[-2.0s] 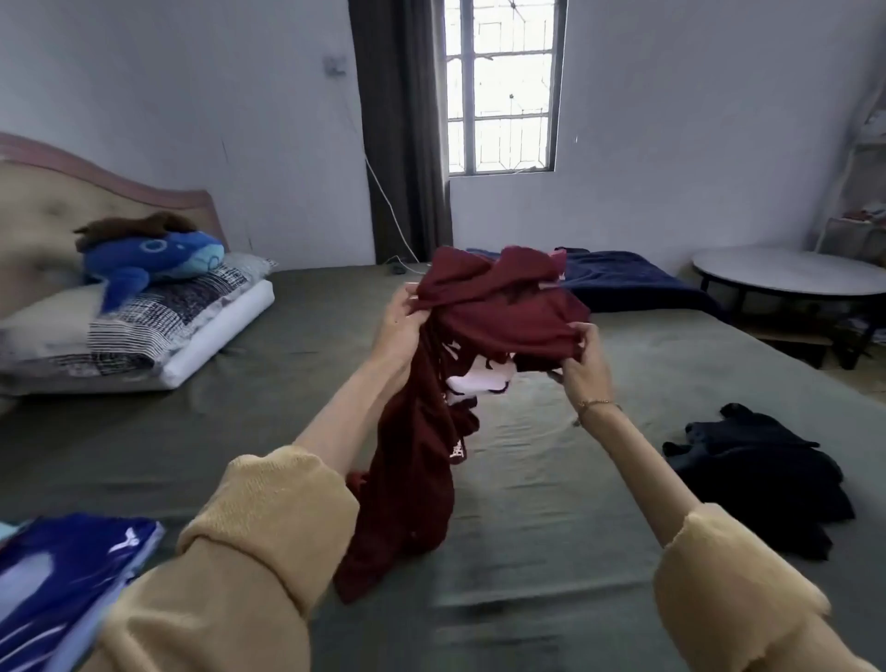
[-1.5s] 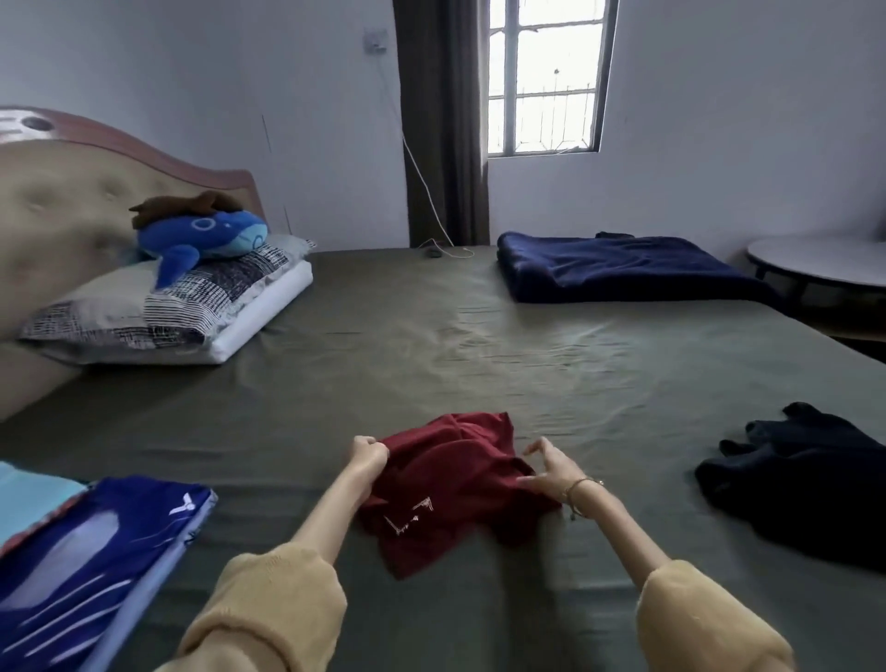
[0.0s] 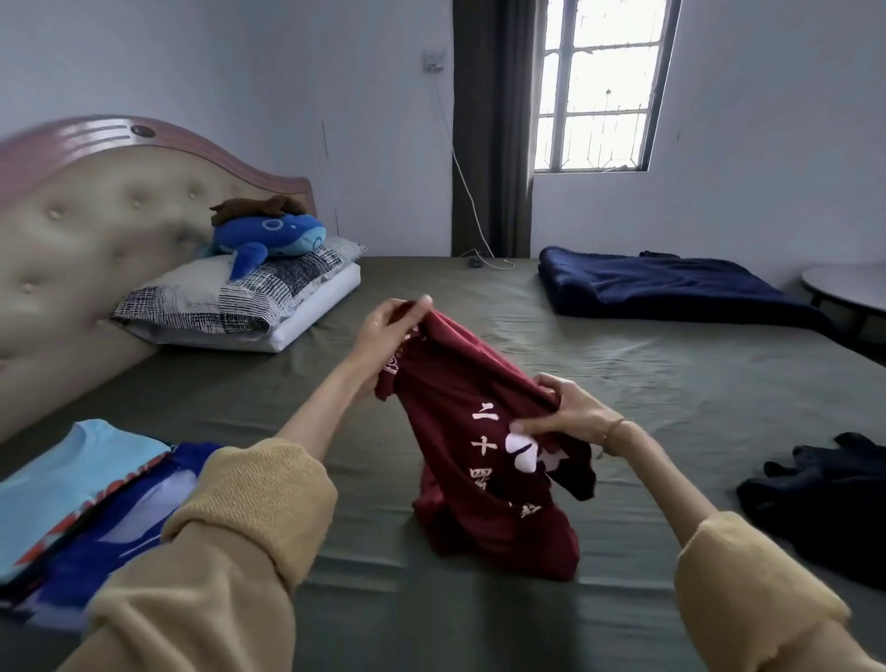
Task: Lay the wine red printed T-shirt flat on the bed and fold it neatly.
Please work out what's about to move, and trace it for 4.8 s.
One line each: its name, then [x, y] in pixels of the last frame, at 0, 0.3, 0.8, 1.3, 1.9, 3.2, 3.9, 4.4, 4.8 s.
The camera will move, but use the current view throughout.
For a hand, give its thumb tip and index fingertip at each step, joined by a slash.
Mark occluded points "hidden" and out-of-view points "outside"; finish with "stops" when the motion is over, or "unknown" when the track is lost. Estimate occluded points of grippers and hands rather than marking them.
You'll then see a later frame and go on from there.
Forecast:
wine red printed T-shirt: [478, 443] [489, 468] [505, 392] [468, 428] [498, 371] [502, 475] [516, 445] [455, 400] [454, 311]
left hand: [432, 304]/[427, 314] [442, 393]/[431, 385] [422, 289]/[422, 282] [421, 319]/[437, 323] [364, 245]/[385, 240] [381, 505]/[403, 501] [499, 383]/[525, 367] [377, 270]/[387, 273] [356, 164]/[375, 173]
right hand: [509, 428]/[516, 407] [534, 439]/[544, 433] [605, 307]/[606, 288] [457, 474]/[492, 445] [601, 328]/[594, 318] [442, 521]/[439, 501] [514, 491]/[536, 437] [561, 428]/[552, 422] [540, 311]/[562, 317]

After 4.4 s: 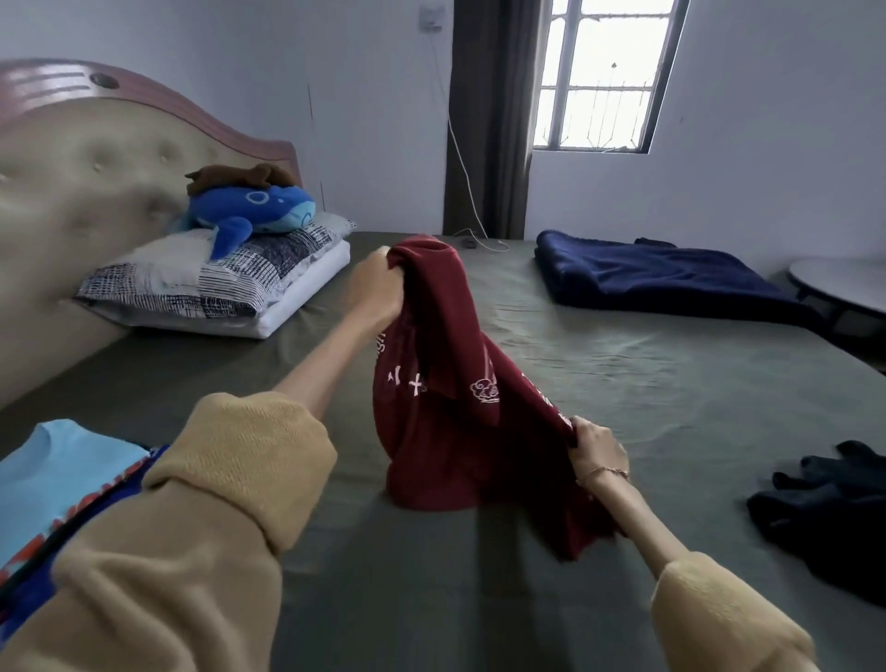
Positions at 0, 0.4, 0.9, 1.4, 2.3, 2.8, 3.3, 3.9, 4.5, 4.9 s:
wine red printed T-shirt: [471, 409] [477, 316] [504, 316] [516, 403] [508, 388] [505, 372] [508, 323] [562, 268] [571, 138] [574, 262]
left hand: [390, 264]/[400, 267] [370, 140]/[389, 151] [382, 168]/[385, 170] [394, 257]/[401, 272] [468, 460]/[452, 439] [441, 422]/[446, 423] [421, 304]/[421, 311] [416, 157]/[415, 170] [468, 50]/[463, 54] [442, 265]/[452, 264]
right hand: [580, 438]/[569, 430] [570, 318]/[591, 324] [698, 290]/[678, 266] [680, 310]/[667, 325] [595, 456]/[603, 463] [624, 412]/[632, 401] [664, 316]/[666, 318] [727, 163]/[724, 156] [753, 62]/[748, 50] [733, 298]/[741, 291]

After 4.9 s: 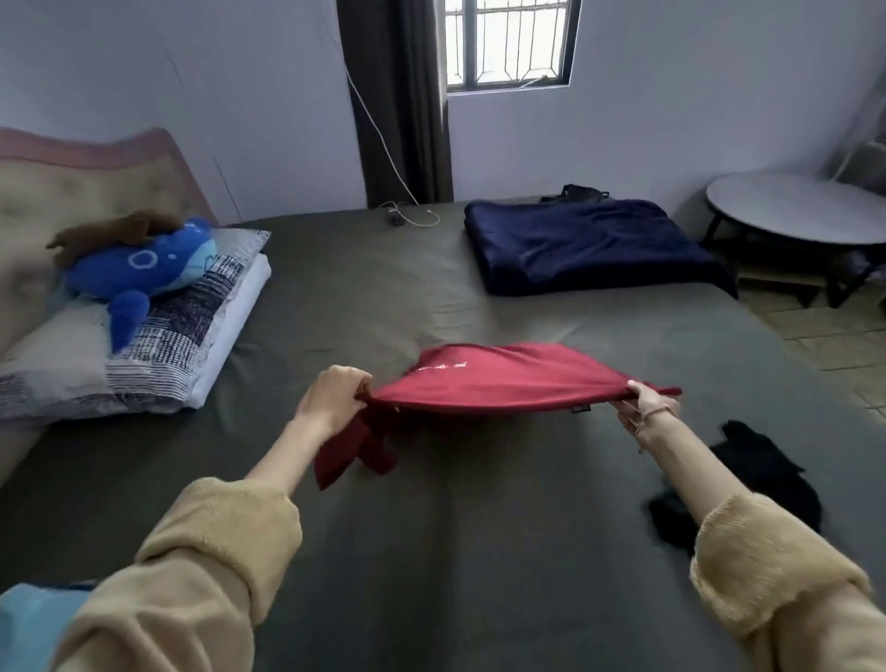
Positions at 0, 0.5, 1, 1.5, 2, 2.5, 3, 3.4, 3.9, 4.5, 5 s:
wine red printed T-shirt: [485, 378] [479, 510] [498, 569] [504, 604] [505, 604] [502, 595] [499, 581] [500, 590] [479, 580] [463, 600] [468, 620]
left hand: [360, 405]/[369, 400] [382, 610]/[398, 606] outside/[406, 657] outside outside outside [435, 660]/[449, 664] [349, 609]/[328, 591] [280, 612]/[292, 617] [310, 663]/[286, 662] outside
right hand: [626, 389]/[631, 389] [641, 580]/[649, 591] [668, 647]/[662, 647] outside/[717, 665] outside/[706, 657] [676, 670]/[689, 647] [623, 657]/[615, 639] outside outside outside outside

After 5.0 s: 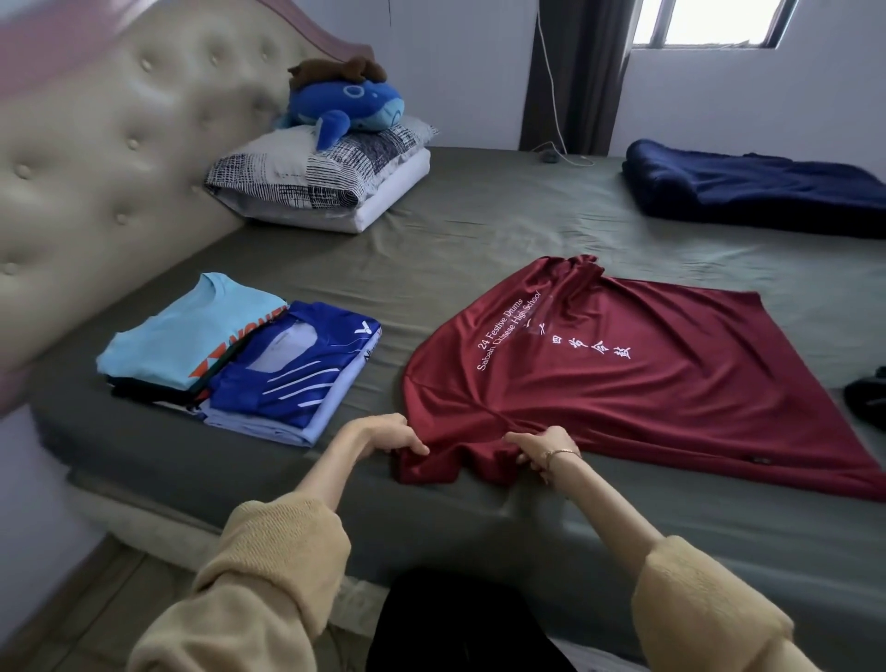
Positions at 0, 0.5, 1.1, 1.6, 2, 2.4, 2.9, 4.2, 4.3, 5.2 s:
wine red printed T-shirt: [616, 371] [625, 378] [622, 377] [599, 374] [609, 339] [572, 302] [552, 298] [612, 343] [617, 342] [600, 310]
left hand: [428, 451]/[414, 440] [416, 460]/[411, 457] [412, 391]/[399, 375] [489, 303]/[480, 299] [556, 262]/[532, 267] [495, 239]/[498, 246] [493, 251]/[501, 251] [552, 268]/[548, 274] [554, 264]/[550, 270] [529, 236]/[522, 235]
right hand: [501, 436]/[514, 458] [512, 478]/[521, 483] [563, 413]/[562, 429] [565, 310]/[565, 311] [582, 262]/[605, 263] [547, 254]/[543, 248] [529, 252]/[526, 252] [716, 291]/[723, 297] [719, 286]/[724, 292] [670, 262]/[664, 266]

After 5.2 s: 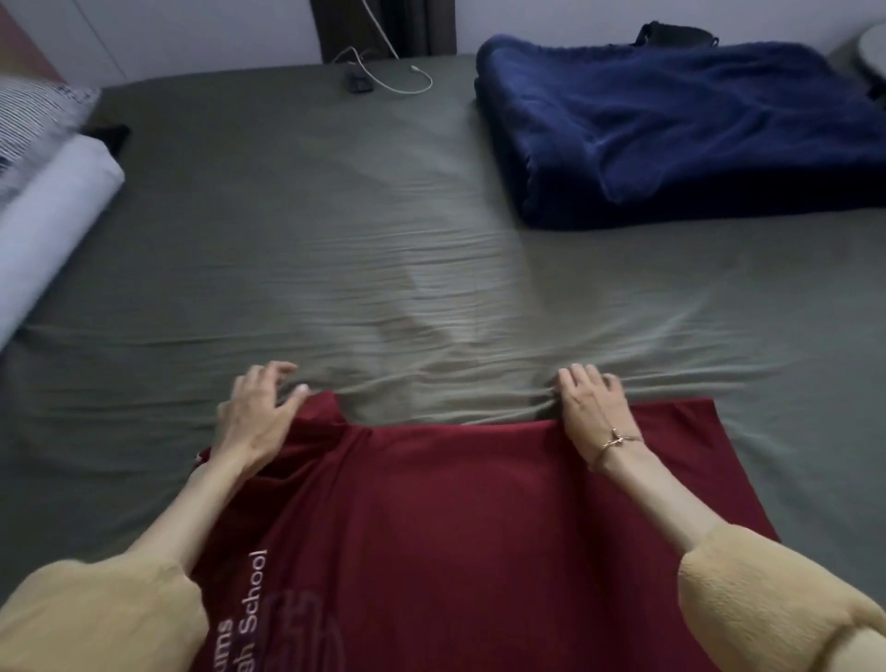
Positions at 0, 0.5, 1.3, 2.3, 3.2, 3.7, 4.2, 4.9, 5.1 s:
wine red printed T-shirt: [464, 589] [412, 584] [369, 549] [393, 559] [386, 602] [368, 644] outside outside outside
left hand: [303, 387]/[292, 373] [266, 424]/[260, 445] [230, 396]/[212, 375] [256, 360]/[260, 351] [211, 437]/[218, 457] [147, 527]/[141, 539] outside outside outside
right hand: [578, 399]/[568, 402] [265, 416]/[325, 411] [325, 389]/[333, 377] [338, 379]/[365, 369] [342, 380]/[368, 373] [270, 440]/[261, 418] [166, 582]/[157, 563] [128, 633]/[161, 580] [116, 607]/[113, 594]

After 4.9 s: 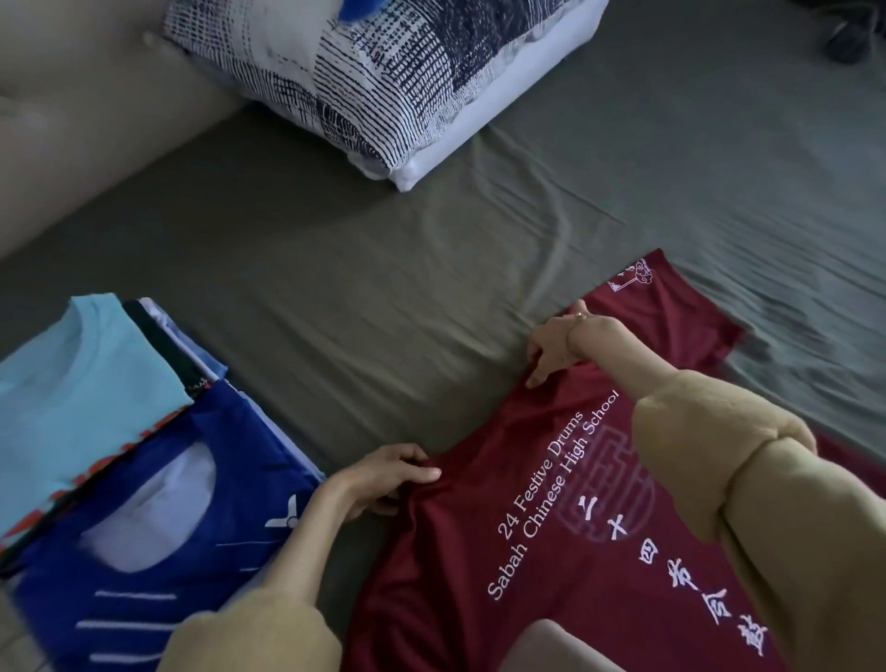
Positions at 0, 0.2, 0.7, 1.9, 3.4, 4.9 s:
wine red printed T-shirt: [658, 554] [654, 547] [648, 543] [655, 459] [667, 481] [672, 648]
left hand: [443, 470]/[433, 473] [436, 486]/[433, 476] [442, 480]/[440, 475] [512, 348]/[496, 351] [525, 348]/[499, 351] [432, 494]/[429, 440]
right hand: [523, 381]/[533, 364] [526, 362]/[513, 351] [522, 344]/[507, 336] [655, 259]/[663, 258] [679, 271]/[692, 273] [423, 616]/[441, 497]

